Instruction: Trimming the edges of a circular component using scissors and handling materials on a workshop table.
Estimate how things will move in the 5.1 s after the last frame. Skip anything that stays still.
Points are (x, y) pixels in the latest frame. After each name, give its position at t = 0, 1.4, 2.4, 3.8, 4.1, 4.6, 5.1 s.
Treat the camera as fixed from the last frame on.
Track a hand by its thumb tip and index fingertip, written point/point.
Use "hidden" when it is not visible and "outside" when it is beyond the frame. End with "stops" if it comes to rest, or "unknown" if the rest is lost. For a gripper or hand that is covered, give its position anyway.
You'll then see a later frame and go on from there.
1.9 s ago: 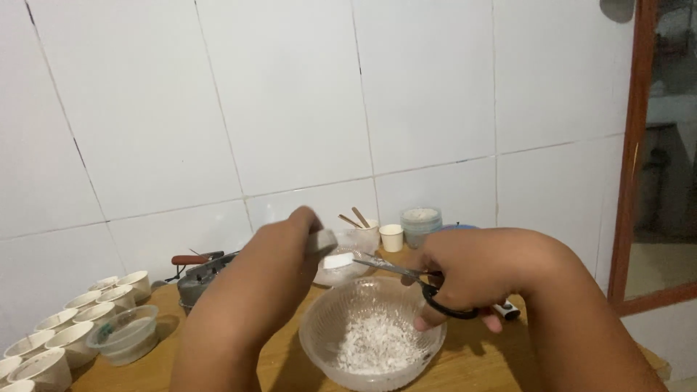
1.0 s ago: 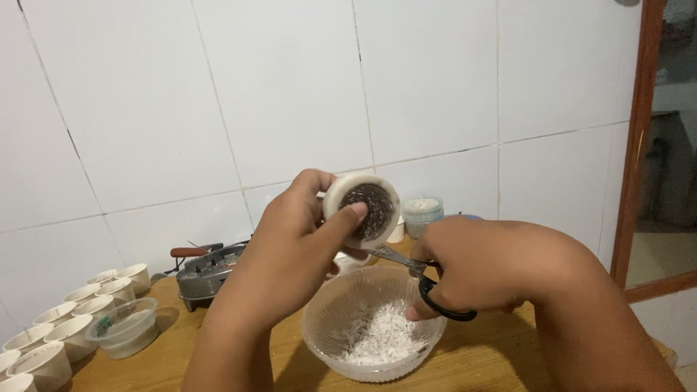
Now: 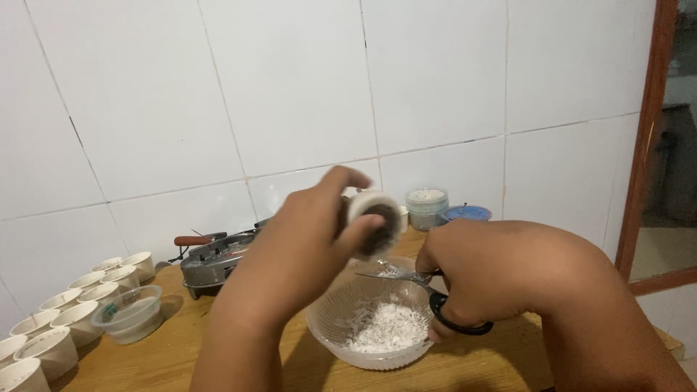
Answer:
round white disc with dark speckled center: (374, 225) (361, 209) (361, 220) (361, 221) (360, 226) (338, 203) (321, 176)
black-handled scissors: (429, 290) (434, 281) (446, 282) (425, 265) (427, 270) (420, 257) (364, 217)
left hand: (376, 222)/(371, 200) (363, 216)/(375, 215) (363, 209)/(371, 188) (357, 209)/(365, 186) (356, 212)/(363, 193) (319, 185)/(329, 182) (308, 175)/(317, 172)
right hand: (443, 336)/(448, 314) (440, 289)/(378, 270) (448, 314)/(416, 277) (427, 279)/(398, 262) (427, 291)/(418, 269) (402, 290)/(398, 257) (335, 236)/(336, 146)

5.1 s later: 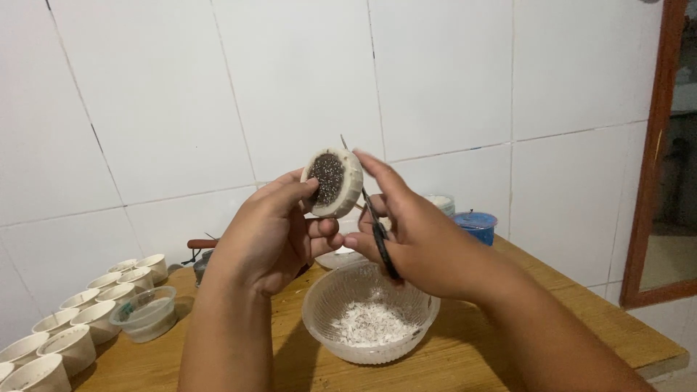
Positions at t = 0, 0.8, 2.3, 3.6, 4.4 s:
round white disc with dark speckled center: (332, 183) (330, 230) (337, 245) (340, 242) (338, 239)
black-handled scissors: (374, 222) (407, 277) (411, 281) (408, 288) (405, 284)
left hand: (320, 182)/(329, 179) (330, 230)/(328, 216) (334, 237)/(328, 213) (333, 246)/(326, 221) (337, 246)/(323, 216)
right hand: (346, 241)/(347, 155) (382, 301)/(372, 231) (381, 304)/(363, 253) (376, 307)/(371, 242) (378, 309)/(368, 240)

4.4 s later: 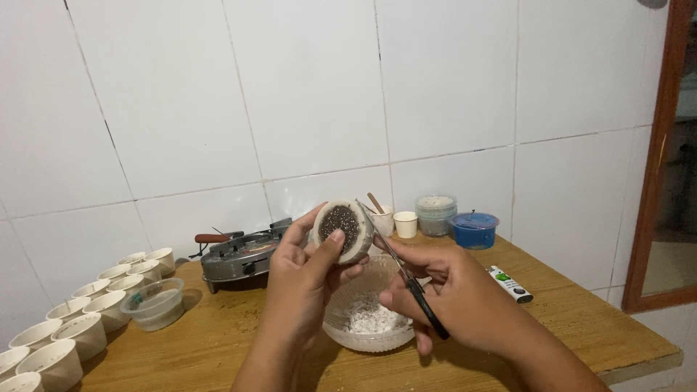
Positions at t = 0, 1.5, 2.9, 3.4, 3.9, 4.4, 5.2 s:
black-handled scissors: (405, 274) (401, 283) (398, 293) stops
left hand: (341, 237)/(327, 209) (346, 239)/(337, 213) (337, 236)/(328, 222) (352, 243)/(338, 215) (346, 238)/(327, 212) (354, 243)/(342, 212) (349, 242)/(342, 211)
right hand: (379, 297)/(370, 233) (371, 306)/(364, 248) (388, 320)/(350, 277) (381, 310)/(350, 287) (390, 320)/(353, 294) (388, 318)/(358, 298) (383, 318)/(362, 304)

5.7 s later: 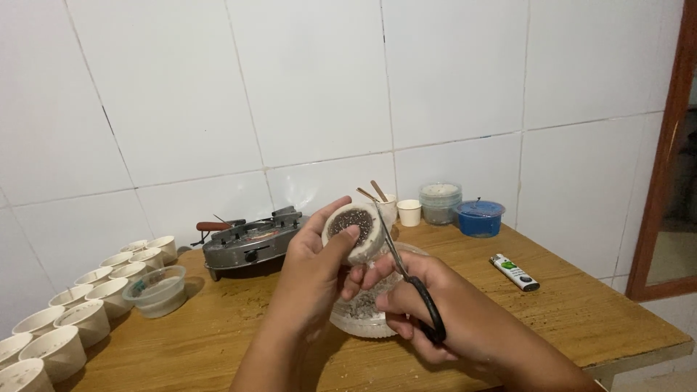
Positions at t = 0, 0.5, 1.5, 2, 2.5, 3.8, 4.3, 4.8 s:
left hand: (355, 229)/(351, 198) (348, 224)/(338, 208) (357, 227)/(343, 209) (359, 228)/(344, 214) (357, 226)/(341, 213) (356, 226)/(341, 213) (357, 227)/(344, 211) (359, 227)/(348, 213)
right hand: (377, 296)/(369, 290) (398, 313)/(368, 294) (369, 284)/(367, 289) (368, 286)/(369, 289) stops

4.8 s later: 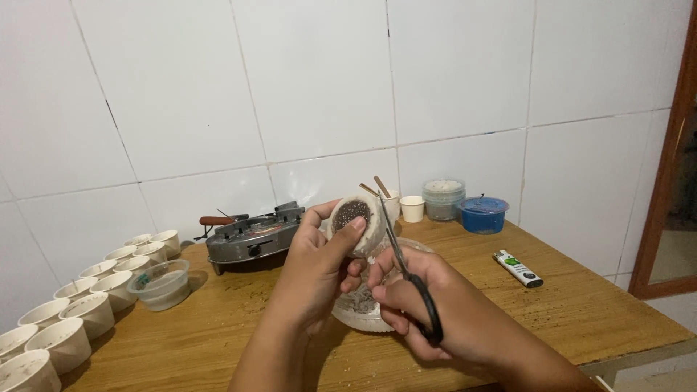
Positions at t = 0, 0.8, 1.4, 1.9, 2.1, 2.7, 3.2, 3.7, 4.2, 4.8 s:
left hand: (363, 222)/(352, 207) (360, 221)/(352, 200) (357, 219)/(348, 195) (356, 219)/(345, 189) (358, 220)/(348, 188) (357, 220)/(344, 207) (350, 218)/(340, 195) (353, 218)/(339, 197) (356, 220)/(340, 204) (359, 223)/(343, 208)
right hand: (370, 285)/(372, 289) (371, 284)/(376, 291) (370, 289)/(374, 293) (377, 293)/(375, 293) (369, 288)/(374, 294) (376, 292)/(375, 295) (362, 290)/(372, 294) (360, 291)/(366, 293) (383, 292)/(378, 294) (370, 279)/(376, 290)

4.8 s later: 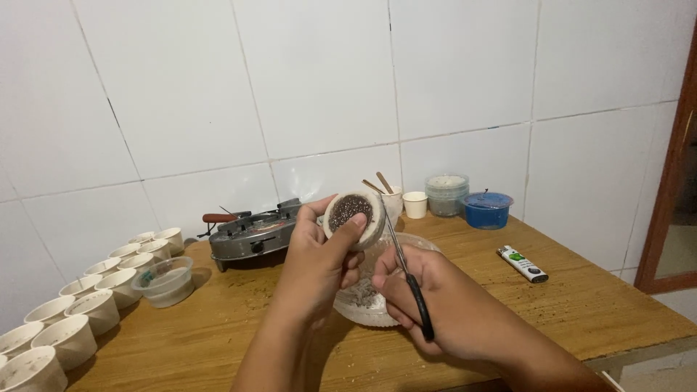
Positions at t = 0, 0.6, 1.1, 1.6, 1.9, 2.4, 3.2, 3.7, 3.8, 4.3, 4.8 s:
right hand: (373, 273)/(379, 285) (376, 257)/(366, 283) (380, 249)/(357, 283) (373, 261)/(358, 285) (375, 258)/(363, 283) (375, 260)/(370, 287) (370, 268)/(377, 285) (372, 267)/(367, 287) (373, 263)/(364, 285) (373, 261)/(368, 286) (365, 269)/(368, 291)

